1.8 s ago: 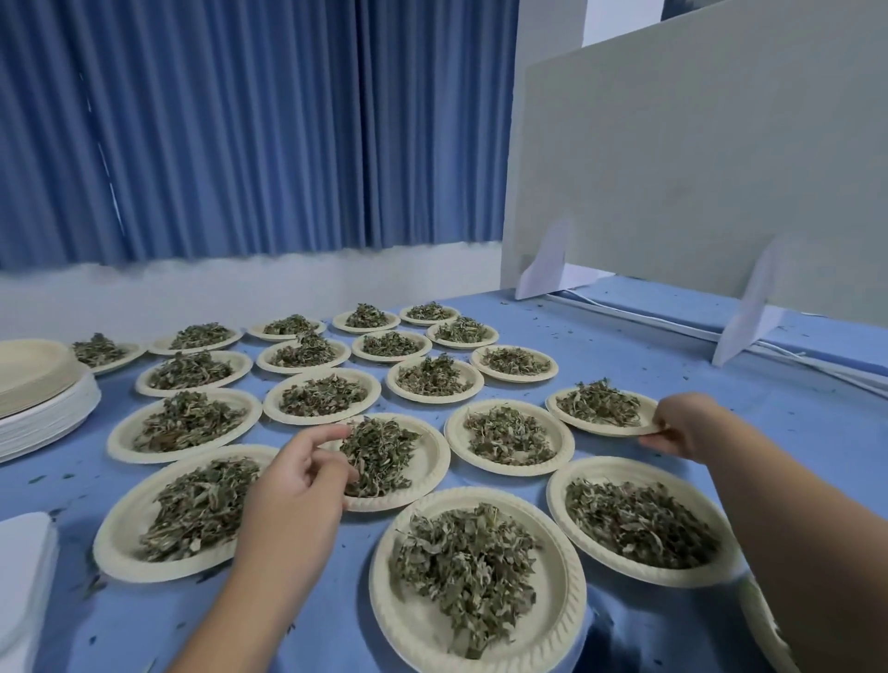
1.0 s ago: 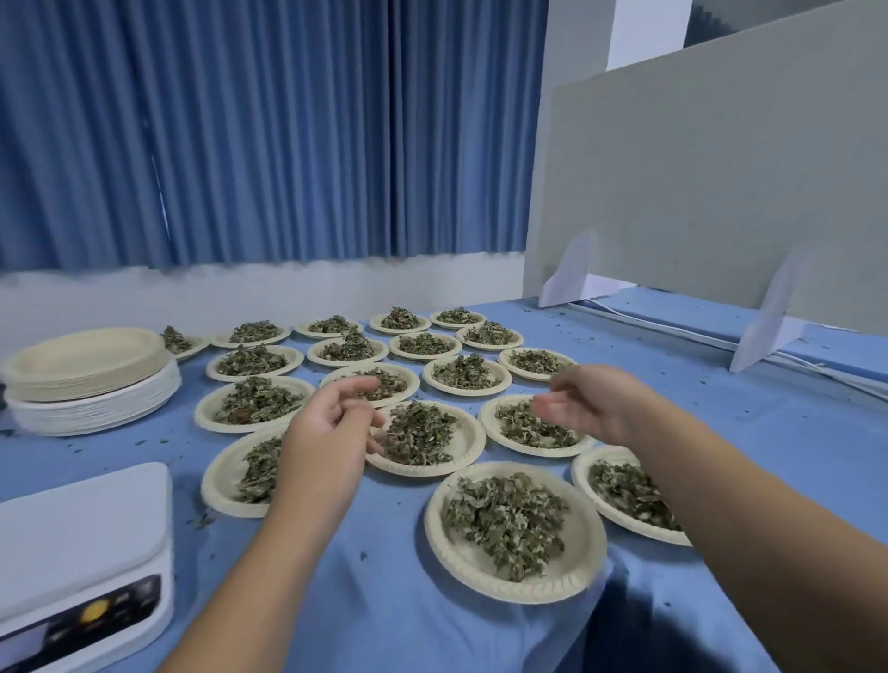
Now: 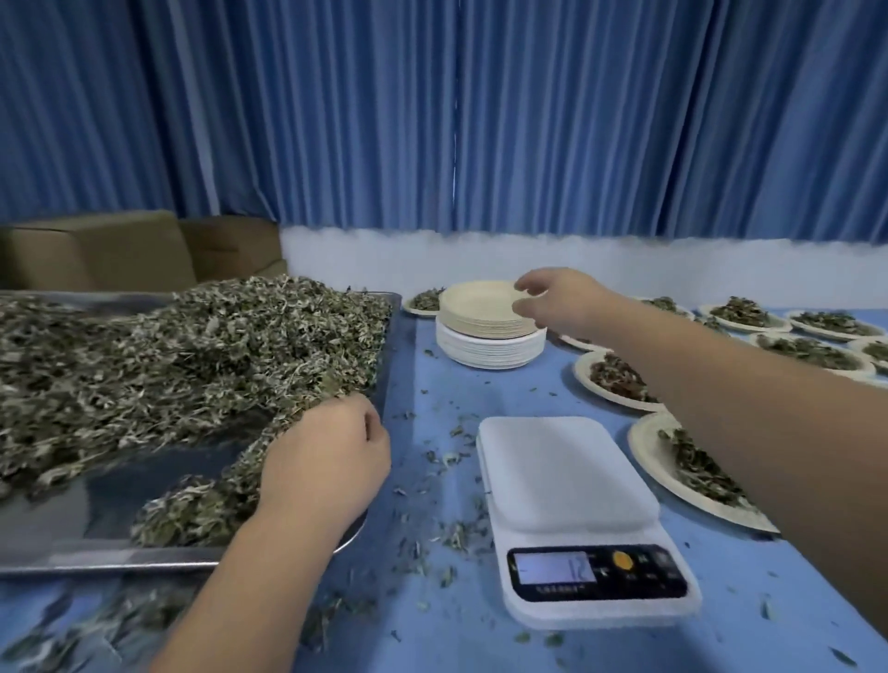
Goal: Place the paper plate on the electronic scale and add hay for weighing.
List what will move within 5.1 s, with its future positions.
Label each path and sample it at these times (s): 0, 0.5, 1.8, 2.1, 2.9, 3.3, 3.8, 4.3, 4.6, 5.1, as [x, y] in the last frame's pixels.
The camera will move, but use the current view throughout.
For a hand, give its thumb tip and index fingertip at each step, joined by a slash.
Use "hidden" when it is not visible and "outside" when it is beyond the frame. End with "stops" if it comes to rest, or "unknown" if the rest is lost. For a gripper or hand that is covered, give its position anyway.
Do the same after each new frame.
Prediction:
beige paper plate: [487, 298] [485, 300] [482, 297] [487, 297] [556, 384] [585, 415] [586, 427] [584, 454] [593, 463] [588, 468]
left hand: [373, 416]/[378, 422] [377, 413]/[376, 424] [377, 413]/[377, 420] [377, 415]/[376, 420] [417, 412]/[419, 397] [453, 464]/[478, 437] [488, 449]/[467, 514] [480, 538]/[486, 527] [466, 526]/[483, 536] [467, 448]/[490, 456]
right hand: [514, 303]/[515, 287] [492, 318]/[493, 329] [493, 310]/[489, 320] [499, 296]/[496, 302] [643, 397]/[620, 394] [683, 431]/[665, 428] [683, 434]/[663, 432] [677, 475]/[662, 476] [671, 469]/[664, 469] [662, 447]/[658, 452]

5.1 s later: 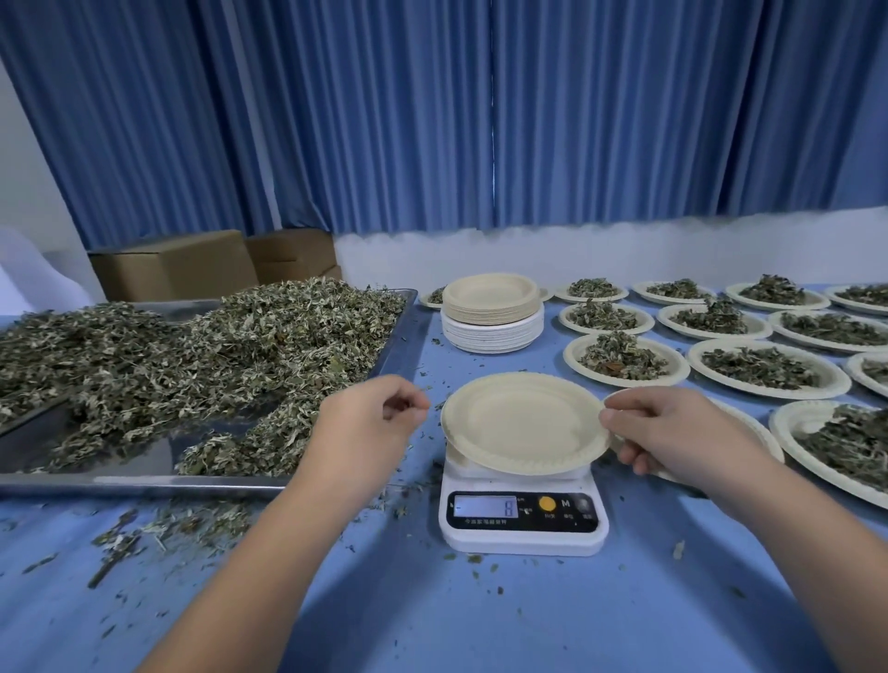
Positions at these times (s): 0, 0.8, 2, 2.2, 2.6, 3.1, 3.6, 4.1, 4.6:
handful of hay: hidden hidden hidden [317, 433] [323, 377] [500, 376] [519, 413] stops
handful of hay: hidden hidden hidden hidden hidden hidden hidden [325, 423] [321, 401]
left hand: [417, 409]/[429, 413] [464, 387]/[474, 389] [362, 438]/[318, 462] [345, 421]/[314, 453] [347, 370]/[335, 406] [525, 343]/[511, 360] [341, 378]/[343, 375] [300, 432]/[336, 415] [316, 400]/[325, 379]
right hand: [599, 411]/[597, 416] [608, 402]/[599, 411] [609, 396]/[601, 411] [607, 395]/[601, 410] [610, 397]/[603, 412] stops

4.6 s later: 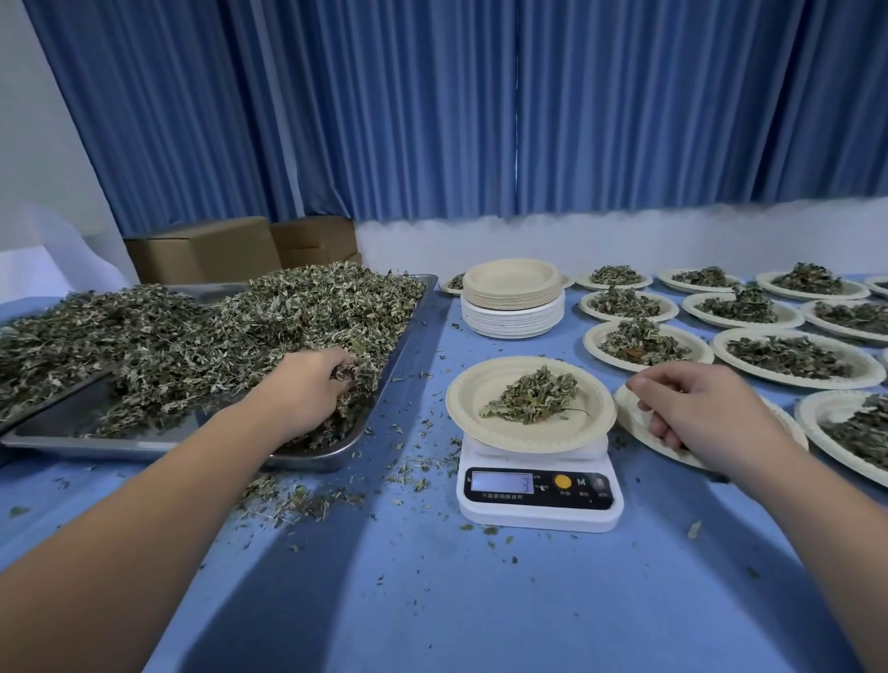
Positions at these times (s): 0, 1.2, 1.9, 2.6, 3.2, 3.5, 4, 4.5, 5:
handful of hay: [344, 379] [367, 337] [511, 392] stops
handful of hay: hidden hidden hidden hidden hidden hidden hidden [348, 385] [338, 368]
left hand: [340, 378]/[348, 358] [355, 339]/[386, 332] [502, 333]/[518, 319] [398, 384]/[367, 386] [390, 400]/[357, 418] [394, 404]/[347, 423] [388, 405]/[350, 431] [364, 380]/[334, 416] [354, 353]/[333, 386]

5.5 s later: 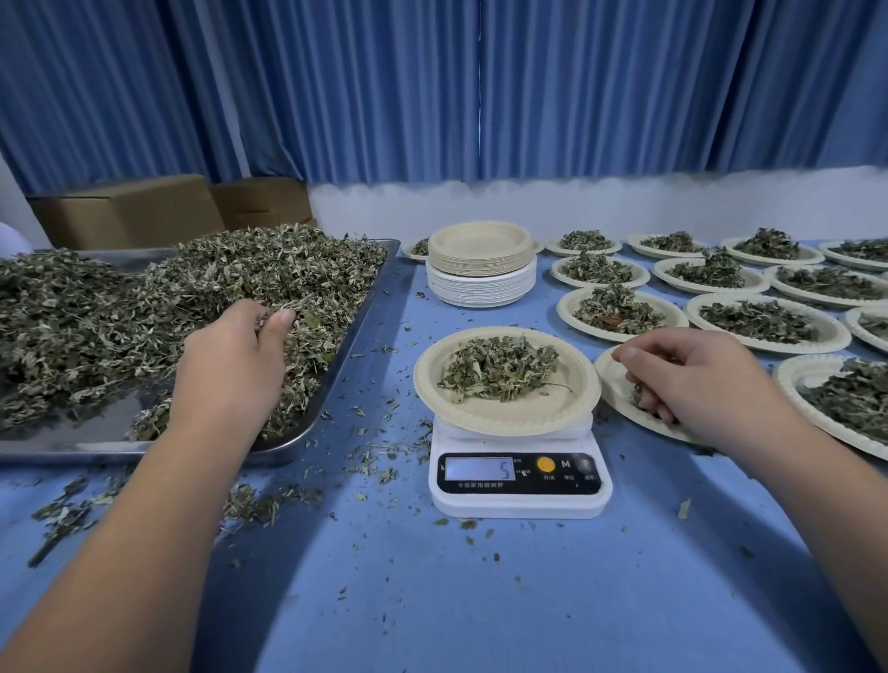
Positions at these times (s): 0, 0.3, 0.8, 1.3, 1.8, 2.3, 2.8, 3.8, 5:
beige paper plate: [506, 382] [506, 382] [506, 382] [506, 382] [506, 382] [506, 382] [506, 382] outside outside
handful of hay: [265, 323] [280, 323] [470, 332] [527, 355] [502, 392] [502, 392] [502, 392] hidden hidden
left hand: [283, 305]/[269, 320] [303, 301]/[292, 320] [513, 320]/[498, 346] [565, 333]/[557, 347] [435, 320]/[451, 316] [373, 332]/[377, 329] [425, 357]/[420, 347] outside outside
right hand: [624, 348]/[614, 365] [622, 343]/[614, 361] [623, 343]/[615, 361] [627, 342]/[619, 360] [618, 346]/[612, 361] [612, 357]/[601, 363] [593, 372]/[588, 400] outside unknown

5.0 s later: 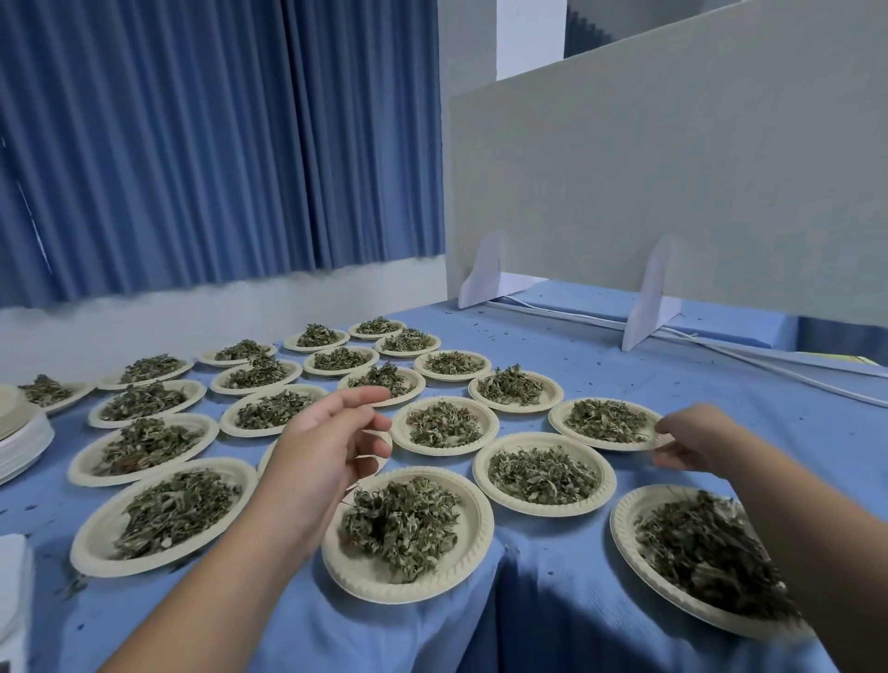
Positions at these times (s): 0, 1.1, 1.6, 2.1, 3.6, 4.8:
left hand: [367, 414]/[390, 394] outside outside outside outside outside
right hand: [668, 431]/[674, 440] [50, 449]/[52, 454] outside outside outside outside

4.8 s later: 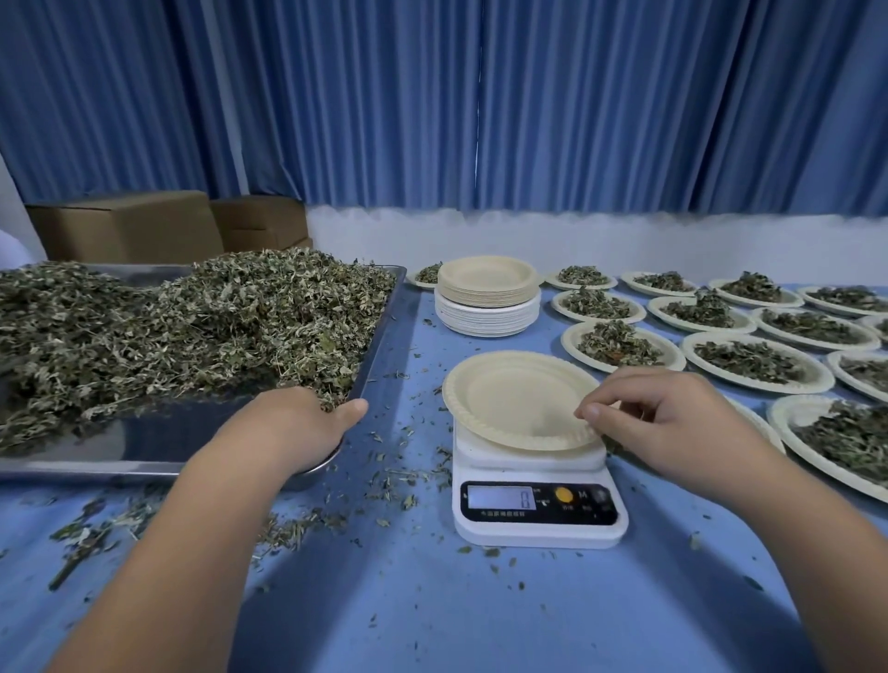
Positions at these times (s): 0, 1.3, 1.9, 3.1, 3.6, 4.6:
handful of hay: [325, 402] [265, 363] [300, 316] [525, 401] [525, 401] [512, 404]
left hand: [360, 397]/[307, 426] [288, 358]/[270, 352] [333, 291]/[339, 300] [395, 365]/[392, 363] [371, 419]/[339, 398] [362, 402]/[327, 421]
right hand: [581, 410]/[576, 425] [593, 498]/[640, 529] [599, 448]/[638, 486] [608, 404]/[622, 440] [599, 408]/[614, 444] [503, 384]/[488, 377]

